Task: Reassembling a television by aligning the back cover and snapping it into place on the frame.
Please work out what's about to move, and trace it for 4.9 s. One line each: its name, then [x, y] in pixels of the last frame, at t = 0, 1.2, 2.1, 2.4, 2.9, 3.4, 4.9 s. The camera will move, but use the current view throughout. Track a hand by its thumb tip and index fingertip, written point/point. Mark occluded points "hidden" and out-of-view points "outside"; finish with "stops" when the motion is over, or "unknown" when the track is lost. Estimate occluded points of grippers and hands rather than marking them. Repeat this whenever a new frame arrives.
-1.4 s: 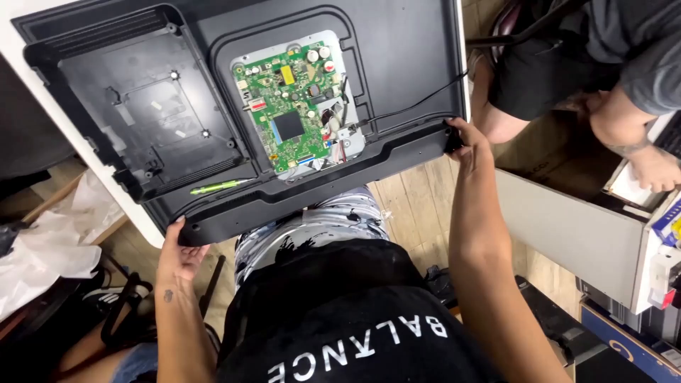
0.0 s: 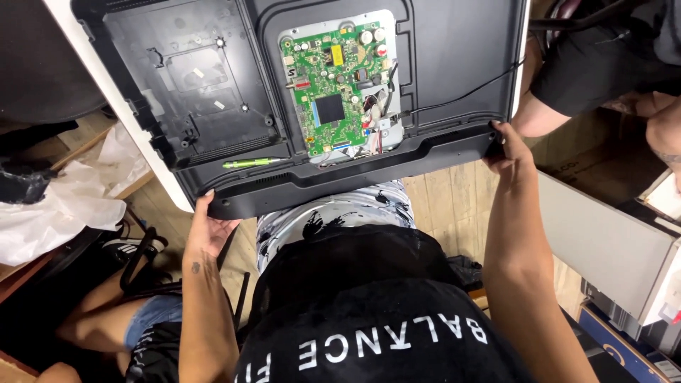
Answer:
black television back cover: [325, 69] [322, 74] [351, 63] [360, 68] [352, 76] [426, 110] [384, 89]
left hand: [208, 190]/[225, 196] [211, 187]/[223, 199] [215, 188]/[231, 188] [209, 181]/[232, 192] [372, 168]/[366, 147] [459, 161]/[472, 133] [288, 220]/[268, 191]
right hand: [492, 120]/[485, 137] [496, 116]/[489, 130] [500, 119]/[488, 130] [511, 128]/[492, 131] [501, 133]/[481, 131] [513, 135]/[493, 127] [477, 158]/[504, 121]

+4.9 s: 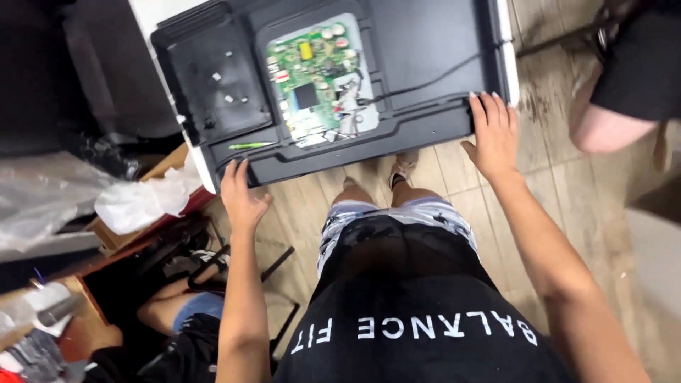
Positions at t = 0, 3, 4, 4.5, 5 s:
black television back cover: [335, 69] [384, 109] [341, 104] [333, 122] [330, 135]
right hand: [466, 144]/[473, 93] [478, 121]/[507, 108] unknown

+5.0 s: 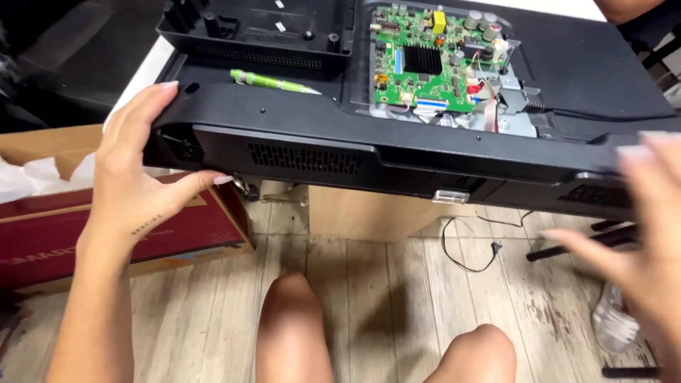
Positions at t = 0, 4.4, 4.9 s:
black television back cover: [463, 80] [302, 99] [359, 83]
left hand: [224, 176]/[173, 91] [203, 155]/[157, 68] [108, 107]/[108, 68]

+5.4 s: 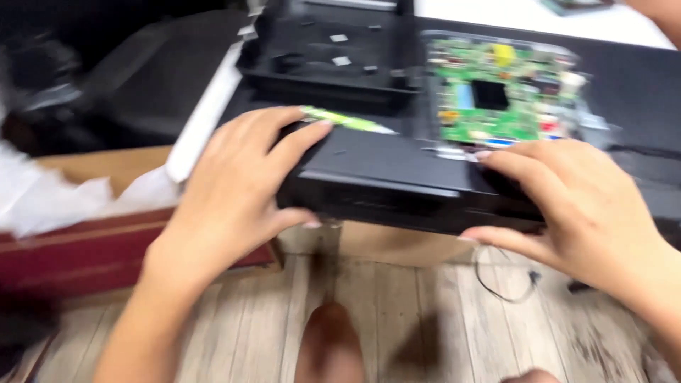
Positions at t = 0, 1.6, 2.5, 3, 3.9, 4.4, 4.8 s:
black television back cover: [521, 112] [529, 121] [545, 123] [540, 114] [513, 92] [533, 83] [515, 99]
left hand: [308, 227]/[321, 122] [478, 251]/[529, 127] [637, 240]/outside [645, 252]/outside [678, 274]/outside outside outside
right hand: [475, 242]/[497, 157] outside outside outside outside outside outside

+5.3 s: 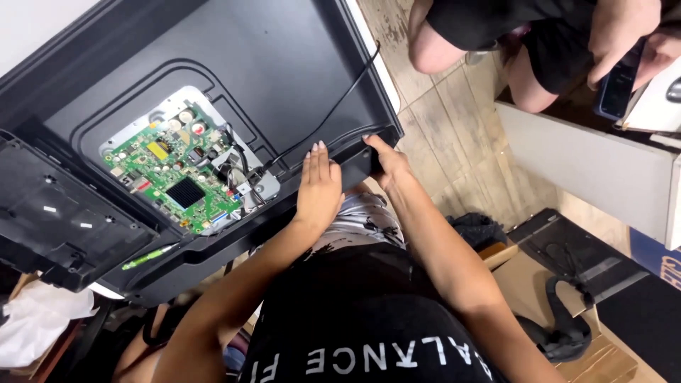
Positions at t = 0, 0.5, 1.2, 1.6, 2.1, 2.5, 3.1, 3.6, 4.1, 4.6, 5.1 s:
black television back cover: [197, 144] [192, 148] [190, 151] [195, 153] [197, 150] [193, 154] [194, 154] [204, 151] [202, 150] [192, 152] [205, 155]
left hand: [338, 191]/[330, 163] [334, 182]/[330, 166] [329, 173]/[326, 163] [326, 178]/[321, 166] [330, 174]/[325, 168] [331, 177]/[327, 164] [337, 173]/[328, 166] [340, 184]/[337, 168] [341, 185]/[337, 169] [338, 201]/[320, 173] [120, 299]/[157, 279]
right hand: [358, 131]/[374, 146] [364, 136]/[378, 152] [361, 134]/[376, 149] [355, 137]/[367, 146] [358, 138]/[368, 145] [364, 142]/[370, 154] [361, 137]/[369, 152] [362, 138]/[370, 152] [361, 138]/[372, 153] [357, 133]/[365, 146] [357, 134]/[359, 134]

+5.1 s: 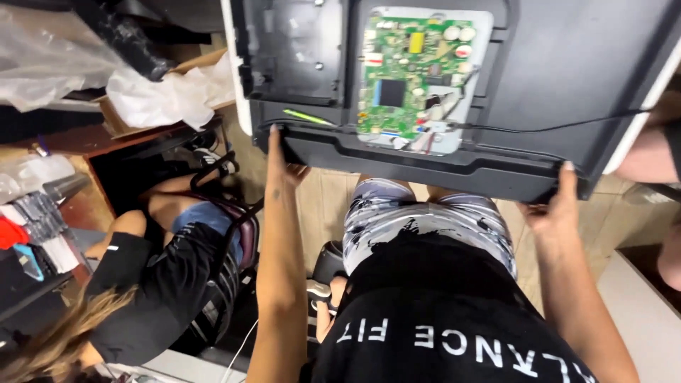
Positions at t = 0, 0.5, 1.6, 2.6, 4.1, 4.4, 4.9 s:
black television back cover: [431, 77] [431, 74] [428, 66] [432, 66] [420, 63] [422, 66] [423, 68]
left hand: [275, 127]/[292, 139] [282, 126]/[288, 131] [273, 120]/[281, 144] [273, 122]/[282, 137] [255, 127]/[266, 139] [256, 129]/[264, 137] [235, 119]/[260, 146]
right hand: [566, 161]/[552, 165] [556, 166]/[545, 164] [552, 161]/[541, 158] [544, 161]/[542, 166] [543, 159]/[535, 161] [548, 163]/[539, 166] [540, 162]/[536, 169]

